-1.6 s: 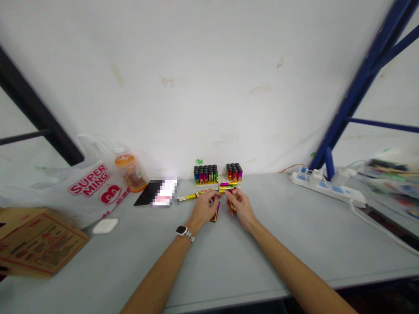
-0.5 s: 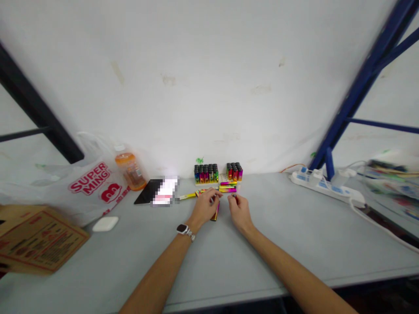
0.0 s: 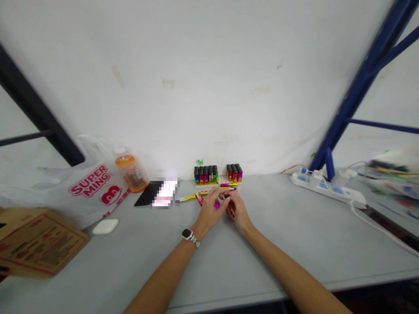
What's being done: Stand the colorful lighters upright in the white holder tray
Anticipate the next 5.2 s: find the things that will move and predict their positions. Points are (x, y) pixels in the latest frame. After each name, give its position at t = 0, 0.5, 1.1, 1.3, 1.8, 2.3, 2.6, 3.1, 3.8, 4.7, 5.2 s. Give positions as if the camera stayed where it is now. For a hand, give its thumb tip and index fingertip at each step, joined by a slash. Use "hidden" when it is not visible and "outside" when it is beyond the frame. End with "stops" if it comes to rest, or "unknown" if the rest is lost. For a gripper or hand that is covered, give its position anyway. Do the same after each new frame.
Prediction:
magenta and gold lighter: (230, 208) (231, 207) (230, 175) stops
magenta and gold lighter: (217, 206) (217, 206) (217, 206) (217, 206) (217, 206) (217, 206) (217, 206) (217, 206) (231, 203) (227, 199) (224, 199)
left hand: (228, 198)/(231, 192) (230, 198)/(233, 195) (232, 171)/(233, 169) (233, 172)/(234, 169) (233, 172)/(235, 170) (233, 172)/(235, 170) (233, 172)/(235, 171) (233, 175)/(235, 172) (216, 199)/(218, 201) (220, 199)/(222, 200) (218, 199)/(221, 198)
right hand: (231, 192)/(226, 198) (233, 190)/(230, 199) (252, 183)/(247, 185) (247, 184)/(243, 185) (245, 183)/(241, 186) (244, 184)/(240, 187) (244, 184)/(239, 187) (236, 190)/(235, 195) (230, 205)/(234, 208) (228, 186)/(224, 202) unknown

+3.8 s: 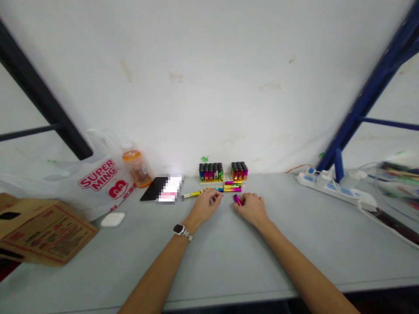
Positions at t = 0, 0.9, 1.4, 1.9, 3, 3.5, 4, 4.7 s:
magenta and gold lighter: (238, 201) (235, 197) (232, 196) (229, 195) (229, 194) (228, 195) (227, 193) (229, 165)
left hand: (221, 196)/(223, 198) (226, 196)/(228, 197) (223, 196)/(226, 195) (223, 196)/(226, 196) (223, 197)/(227, 196) (226, 192)/(225, 187) (226, 191)/(229, 186) (231, 162)/(233, 160)
right hand: (235, 203)/(240, 205) (234, 184)/(230, 199) unknown

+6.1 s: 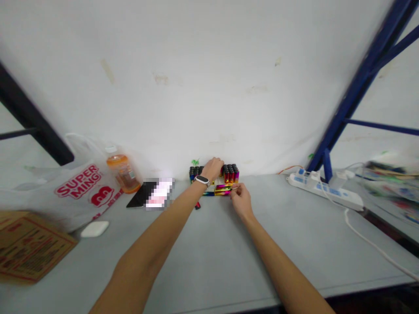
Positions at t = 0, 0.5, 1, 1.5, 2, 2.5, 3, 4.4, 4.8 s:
magenta and gold lighter: (223, 193) (223, 193) (223, 195) (214, 199) (217, 206) (224, 203) (223, 204) (222, 204) (218, 203)
left hand: (219, 166)/(223, 169) (224, 173)/(225, 173) (220, 196)/(222, 194) (216, 199)/(216, 195) (215, 203)/(216, 206) (223, 209)/(220, 213) (222, 209)/(218, 214) (221, 210)/(217, 215) (218, 203)/(216, 201)
right hand: (233, 192)/(232, 188) (231, 196)/(234, 191) (228, 198)/(228, 193) (214, 196)/(213, 198) (219, 192)/(219, 200) (227, 189)/(224, 207) (227, 192)/(222, 206) (226, 195)/(222, 207) (223, 191)/(219, 204)

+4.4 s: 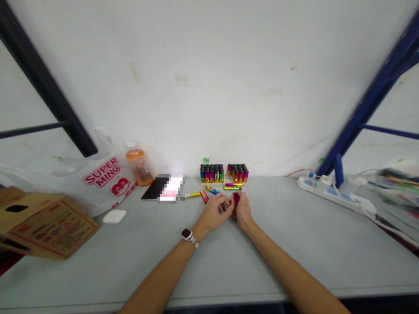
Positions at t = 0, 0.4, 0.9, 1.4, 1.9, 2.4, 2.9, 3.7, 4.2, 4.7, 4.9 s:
magenta and gold lighter: (236, 200) (232, 199) (229, 189) (230, 166) (232, 170) stops
green and gold lighter: (232, 188) (232, 188) (232, 188) (232, 188) (232, 188) (232, 188) (232, 188) (237, 185) (231, 190) (234, 198) (233, 199)
left hand: (233, 205)/(229, 211) (231, 199)/(228, 197) (232, 190)/(232, 185) (231, 163)/(235, 162) (233, 167)/(236, 166) (232, 167)/(232, 167) (232, 168)/(234, 167) (234, 188)/(237, 187) (229, 199)/(230, 194) (225, 203)/(227, 204) (225, 204)/(228, 204)
right hand: (237, 192)/(233, 203) (235, 188)/(230, 201) (232, 190)/(232, 193) (235, 191)/(237, 189) (233, 191)/(234, 191) (232, 191)/(233, 191) (234, 193)/(234, 190) (250, 186)/(250, 187) (229, 191)/(225, 191) (226, 192)/(229, 205) (229, 191)/(230, 206)

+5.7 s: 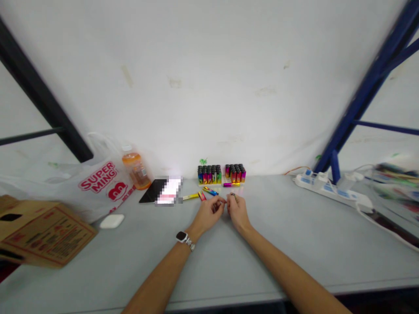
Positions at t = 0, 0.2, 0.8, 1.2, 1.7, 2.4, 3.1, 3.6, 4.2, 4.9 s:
green and gold lighter: (231, 199) (232, 199) (232, 199) (230, 199) (231, 199) (232, 203) (228, 169) (230, 172) stops
left hand: (224, 205)/(226, 205) (223, 205)/(226, 205) (224, 205)/(226, 206) (223, 205)/(225, 206) (223, 204)/(225, 206) (231, 196)/(234, 193) (229, 168)/(232, 167) (229, 170)/(232, 169) (228, 169)/(231, 168) (228, 181)/(228, 180)
right hand: (228, 195)/(228, 205) (226, 193)/(228, 205) (226, 196)/(227, 205) (227, 197)/(227, 206) (225, 194)/(226, 205) (234, 188)/(227, 199) (246, 183)/(238, 187) (241, 184)/(234, 193) (238, 184)/(232, 196) unknown

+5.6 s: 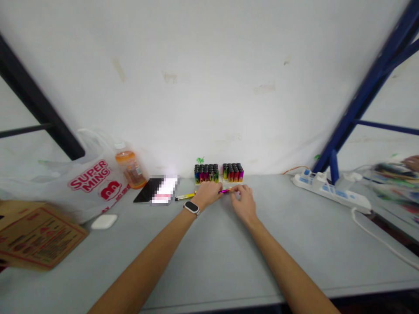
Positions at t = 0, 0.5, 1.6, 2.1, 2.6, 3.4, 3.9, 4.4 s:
magenta and gold lighter: (228, 190) (228, 197) (229, 200) stops
left hand: (222, 193)/(220, 190) (221, 197)/(221, 192) (223, 201)/(225, 196) (223, 201)/(224, 196) (224, 202)/(226, 197) (223, 202)/(226, 197) (222, 203)/(225, 194) (220, 205)/(228, 193)
right hand: (233, 194)/(230, 192) (226, 200)/(225, 199) (223, 196)/(222, 204) (222, 195)/(224, 204) (223, 195)/(225, 204) (224, 197)/(225, 205) (222, 196)/(224, 204) (223, 204)/(224, 205)

